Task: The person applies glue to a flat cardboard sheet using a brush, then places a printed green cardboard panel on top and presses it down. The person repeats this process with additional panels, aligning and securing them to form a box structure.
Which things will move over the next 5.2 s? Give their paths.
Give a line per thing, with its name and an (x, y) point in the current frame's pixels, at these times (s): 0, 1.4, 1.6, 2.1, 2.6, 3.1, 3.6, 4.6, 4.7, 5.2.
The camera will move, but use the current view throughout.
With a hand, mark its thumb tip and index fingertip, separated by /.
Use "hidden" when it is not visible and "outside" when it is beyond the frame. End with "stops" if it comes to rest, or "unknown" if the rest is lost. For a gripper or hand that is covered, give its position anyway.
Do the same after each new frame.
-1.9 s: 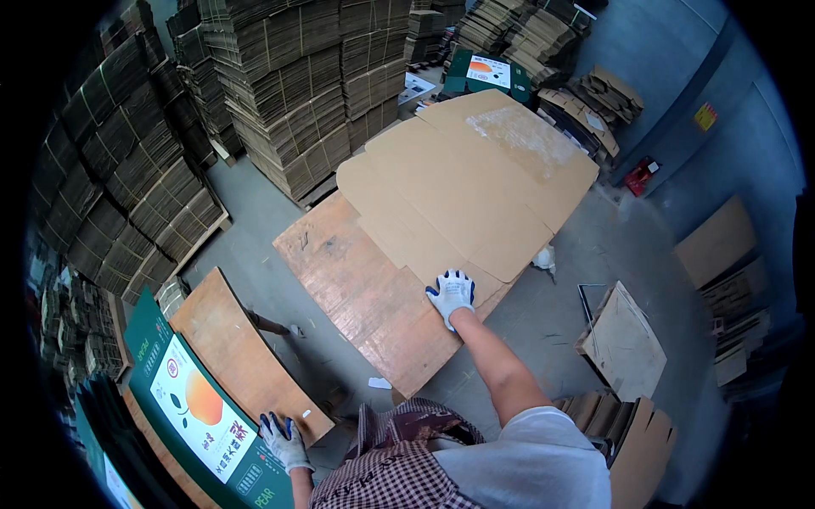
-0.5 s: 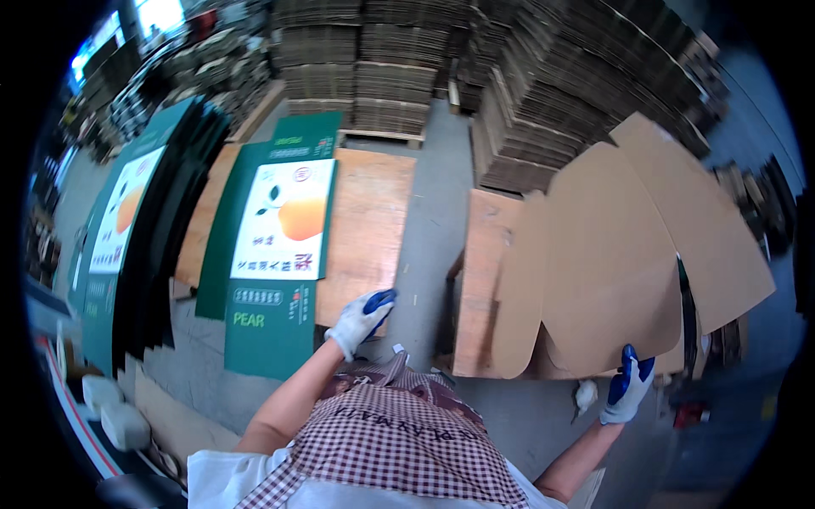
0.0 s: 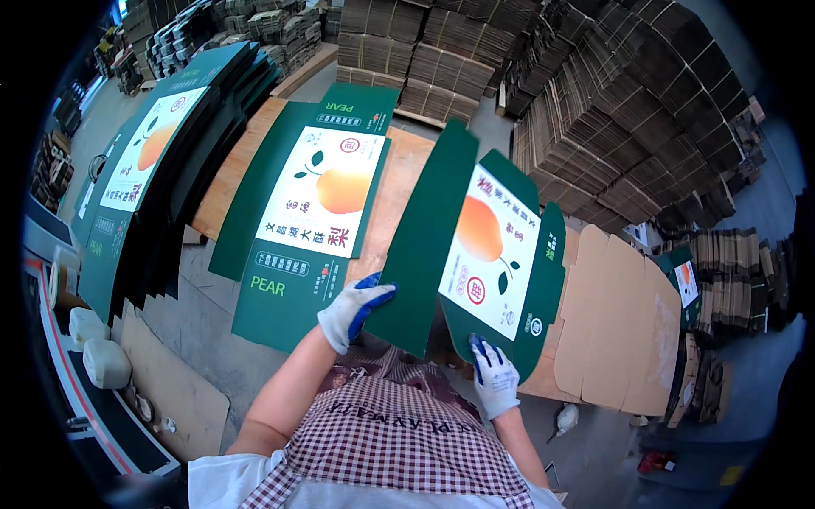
green printed cardboard sheet with rounded flaps and brown back: (474, 244) (474, 258) (463, 258) (459, 262) (460, 266) (460, 266) (460, 267) (456, 257) (456, 256) (463, 253)
left hand: (389, 293)/(400, 284) (361, 258)/(361, 227) (360, 264)/(361, 231) (382, 192)/(383, 174) (393, 188)/(392, 167) (393, 193)/(395, 174) (393, 196)/(394, 176) (393, 193)/(399, 177) (393, 191)/(397, 176) (414, 189)/(416, 175)
right hand: (476, 369)/(475, 345) (405, 350)/(406, 348) (397, 354)/(397, 351) (388, 361)/(391, 357) (390, 360)/(392, 359) (388, 364)/(392, 363) (388, 364)/(392, 365) (394, 343)/(396, 345) (396, 344)/(397, 345) (403, 339)/(405, 340)

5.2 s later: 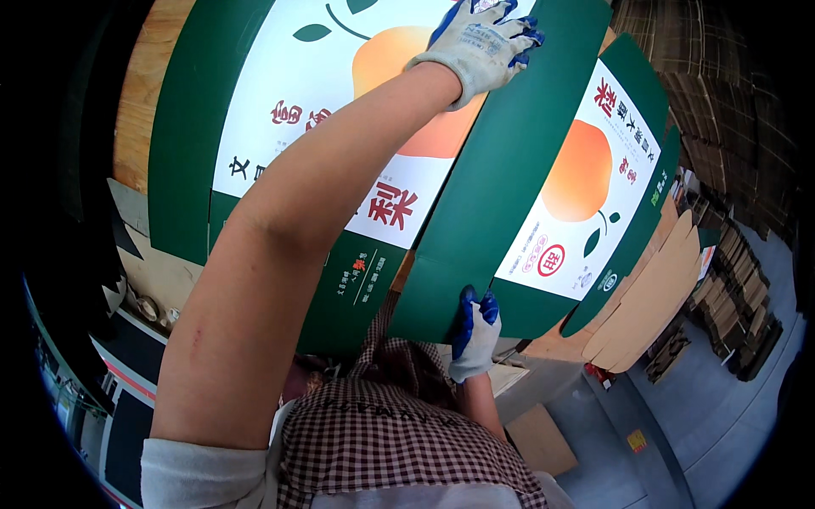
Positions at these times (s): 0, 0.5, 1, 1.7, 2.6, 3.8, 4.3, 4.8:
green printed cardboard sheet with rounded flaps and brown back: (564, 172) (561, 173) (559, 168) (560, 156) stops
left hand: (557, 80)/(562, 52) (556, 79)/(566, 50) (515, 59)/(526, 33) (508, 68)/(522, 41) (512, 65)/(511, 45) (410, 223)/(420, 185) (409, 220)/(409, 192) (391, 187)/(392, 158)
right hand: (470, 292)/(470, 287) (466, 289)/(466, 287) (456, 292)/(460, 288) (428, 192)/(466, 155) (416, 164)/(457, 127) (438, 32)/outside (438, 24)/outside unknown

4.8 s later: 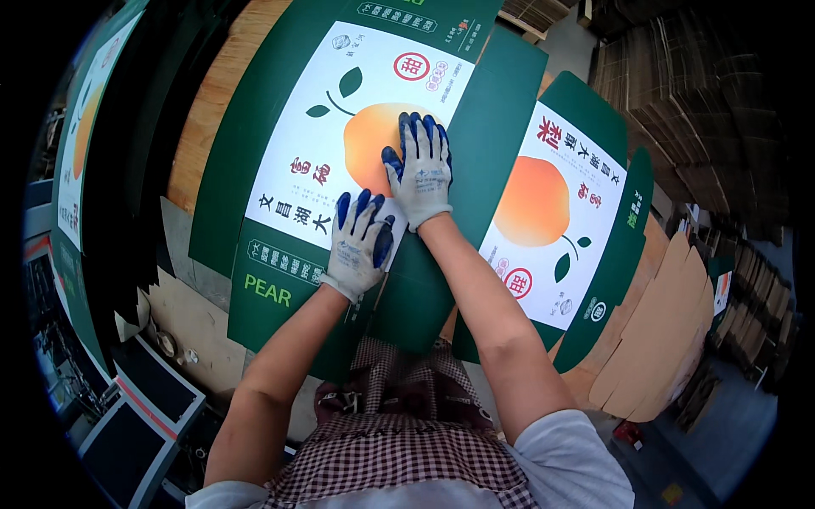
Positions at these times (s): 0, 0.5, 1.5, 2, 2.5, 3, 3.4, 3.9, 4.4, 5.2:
green PEAR printed cardboard panel: (359, 140) (359, 140) (377, 138) (351, 133) stops
green PEAR printed cardboard panel: (87, 127) (87, 127) (87, 127) (87, 127) (87, 127) (87, 127) (99, 123) (83, 139) hidden (385, 150)
left hand: (384, 242)/(384, 217) (374, 227)/(365, 200) (209, 243)/(217, 233) (377, 261)/(373, 231) (417, 279)/(414, 251) (236, 253)/(185, 216) (144, 221)/(115, 197) (110, 246)/(94, 216) (71, 303)/(49, 275) (380, 314)/(361, 270)

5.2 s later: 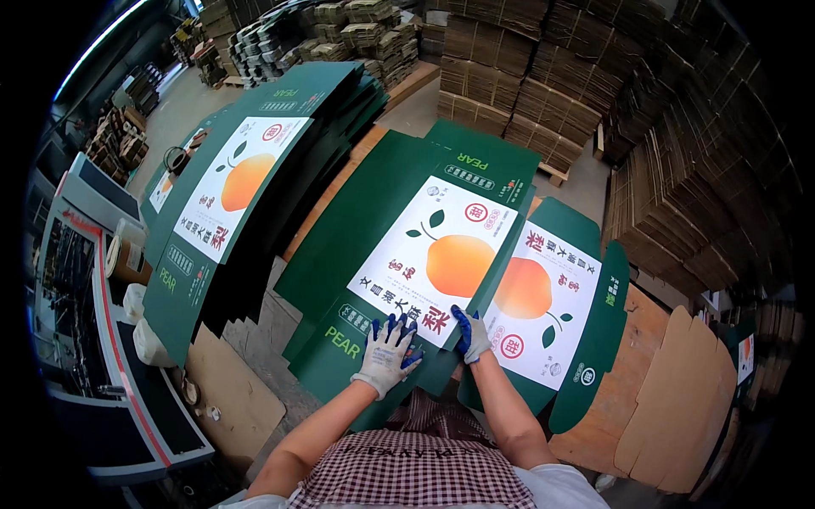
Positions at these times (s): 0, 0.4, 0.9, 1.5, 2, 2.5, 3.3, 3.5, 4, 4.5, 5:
green PEAR printed cardboard panel: (433, 255) (423, 246) (421, 240) stops
green printed cardboard sheet with rounded flaps and brown back: (681, 401) (681, 401) (681, 401) (681, 401) (681, 401) (666, 407) (667, 412) (696, 408) (618, 311) (553, 325) (530, 295)
left hand: (418, 361)/(410, 330) (412, 363)/(406, 331) (407, 352)/(406, 319) (409, 340)/(409, 305) (400, 307)/(399, 278) (434, 347)/(440, 318) (460, 355)/(461, 328) (483, 356)/(481, 331) (441, 320)/(490, 321) (455, 375)/(459, 358) (438, 378)/(443, 359)
right hand: (453, 310)/(452, 306) (450, 295)/(449, 296) (441, 287)/(449, 285) (504, 360)/(516, 351) (601, 438)/(608, 439) (577, 428)/(583, 432) (645, 482)/(651, 476) (671, 476)/(684, 467) (582, 423)/(586, 403) (515, 406)/(517, 399) (488, 394)/(482, 393)

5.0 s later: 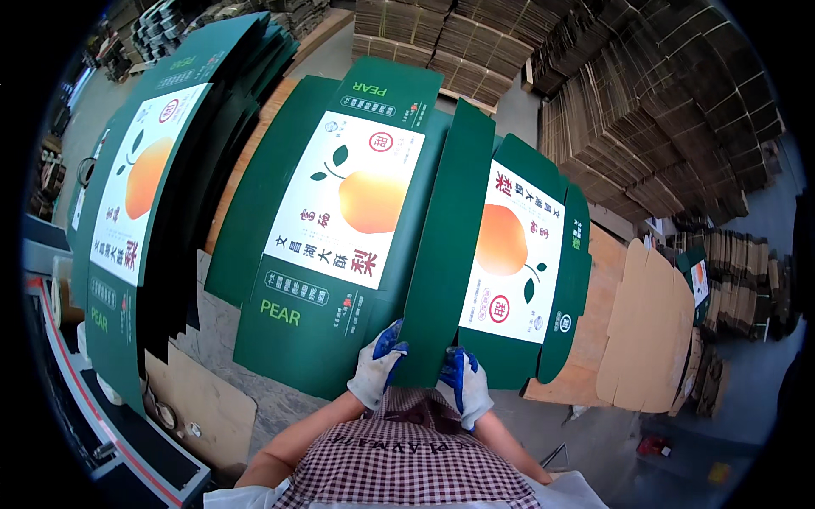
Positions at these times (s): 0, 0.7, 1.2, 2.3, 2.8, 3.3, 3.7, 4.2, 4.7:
green printed cardboard sheet with rounded flaps and brown back: (490, 244) (487, 239) (485, 241) (483, 240) (482, 241) (483, 242) (477, 239) stops
left hand: (402, 351)/(401, 328) (369, 282)/(374, 256) (414, 184)/(412, 160) (420, 196)/(421, 172) (420, 198)/(421, 177) (421, 198)/(423, 176) (421, 197)/(426, 177) (425, 193)/(427, 175) (448, 193)/(450, 174)
right hand: (457, 355)/(449, 353) (419, 377)/(426, 366) (421, 384)/(423, 377) (425, 384)/(422, 381) (425, 383)/(423, 380) (424, 384)/(422, 385) (429, 373)/(428, 370) (433, 363)/(436, 359) (436, 364)/(438, 360)

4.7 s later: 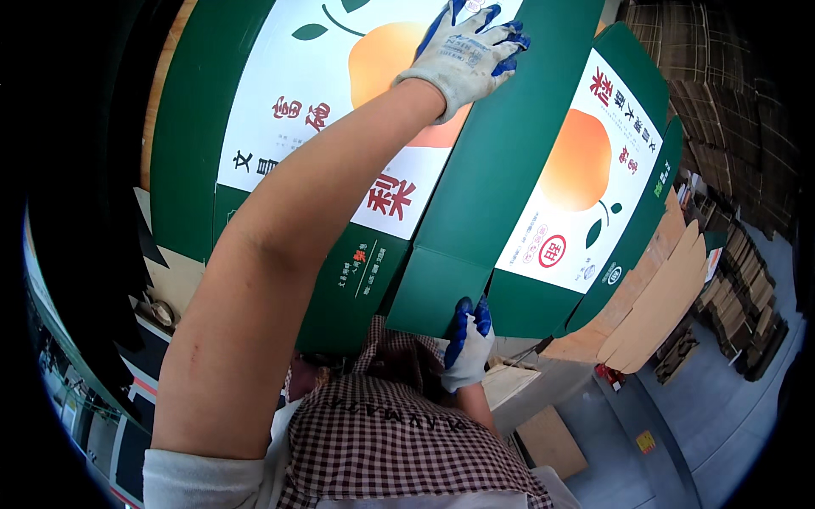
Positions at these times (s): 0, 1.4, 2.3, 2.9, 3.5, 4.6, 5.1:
left hand: (546, 84)/(553, 55) (505, 67)/(509, 40) (515, 45)/(516, 15) (417, 217)/(427, 177) (412, 246)/(421, 210) (396, 210)/(377, 169) (106, 245)/(45, 250)
right hand: (467, 305)/(467, 292) (465, 335)/(473, 319) (396, 212)/(424, 171) (421, 213)/(459, 172) (475, 12)/outside (397, 182)/(404, 133) (462, 213)/(463, 187)

